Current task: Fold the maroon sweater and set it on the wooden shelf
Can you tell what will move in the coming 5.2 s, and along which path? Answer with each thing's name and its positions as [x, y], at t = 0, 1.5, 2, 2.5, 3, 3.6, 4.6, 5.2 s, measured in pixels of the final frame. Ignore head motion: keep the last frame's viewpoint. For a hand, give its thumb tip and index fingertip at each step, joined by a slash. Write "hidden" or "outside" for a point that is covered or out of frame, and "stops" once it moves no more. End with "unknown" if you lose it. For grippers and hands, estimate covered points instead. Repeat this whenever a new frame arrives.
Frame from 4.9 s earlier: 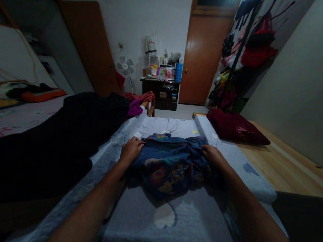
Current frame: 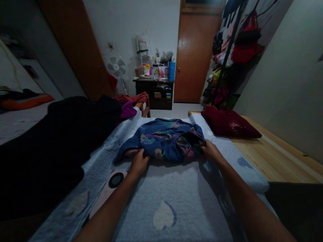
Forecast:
blue floral shirt: [168, 141] [169, 141] [167, 149] [166, 152] [165, 161] [164, 162] [167, 162] [166, 157]
right hand: [201, 146]/[201, 145] [198, 151]/[197, 152] [195, 169]/[199, 162] [199, 176]/[194, 167] [194, 186]/[194, 173] [212, 185]/[200, 176] [192, 152]/[193, 153] [182, 124]/[183, 124]

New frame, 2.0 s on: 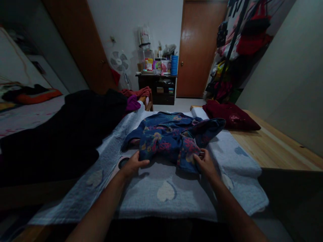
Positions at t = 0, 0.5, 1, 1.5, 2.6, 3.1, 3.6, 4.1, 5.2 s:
blue floral shirt: [169, 138] [168, 139] [167, 148] [167, 149] [169, 150] [169, 147] [167, 146] [169, 143] [170, 144]
left hand: [149, 159]/[149, 148] [143, 147]/[146, 142] unknown
right hand: [194, 155]/[198, 149] [197, 160]/[193, 153] [193, 168]/[193, 158] [209, 168]/[199, 161] [192, 141]/[193, 143] [184, 117]/[184, 117] [183, 117]/[185, 116] [184, 112]/[185, 112] [178, 122]/[180, 118]

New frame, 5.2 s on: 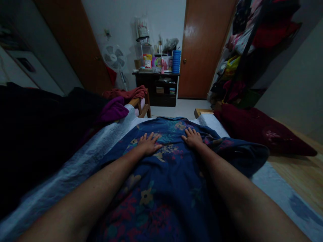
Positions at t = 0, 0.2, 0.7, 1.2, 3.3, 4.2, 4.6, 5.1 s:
blue floral shirt: [169, 171] [169, 172] [169, 176] [171, 180] [165, 163] [172, 170] [169, 170] [166, 170]
left hand: [163, 146]/[159, 136] [159, 148]/[153, 138] [130, 148]/[127, 136] [137, 141]/[140, 138] [196, 157]/[193, 152] [175, 148]/[173, 141] [162, 161]/[155, 148] [152, 135]/[146, 129]
right hand: [181, 136]/[184, 130] [186, 137]/[190, 133] [225, 139]/[232, 141] [249, 162]/[250, 150] [196, 127]/[195, 126] [179, 129]/[183, 125] [181, 130]/[186, 126] [174, 133]/[178, 127]

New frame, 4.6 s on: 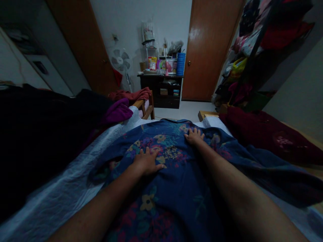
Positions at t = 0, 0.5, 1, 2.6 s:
blue floral shirt: [172, 173] [169, 174] [169, 174] [163, 200]
left hand: [164, 164]/[158, 150] [155, 137]/[149, 131] [153, 140]/[150, 134] [114, 161]/[113, 150]
right hand: [185, 133]/[190, 129] [178, 135]/[182, 130] [185, 133]/[189, 129] [181, 223]/[183, 198]

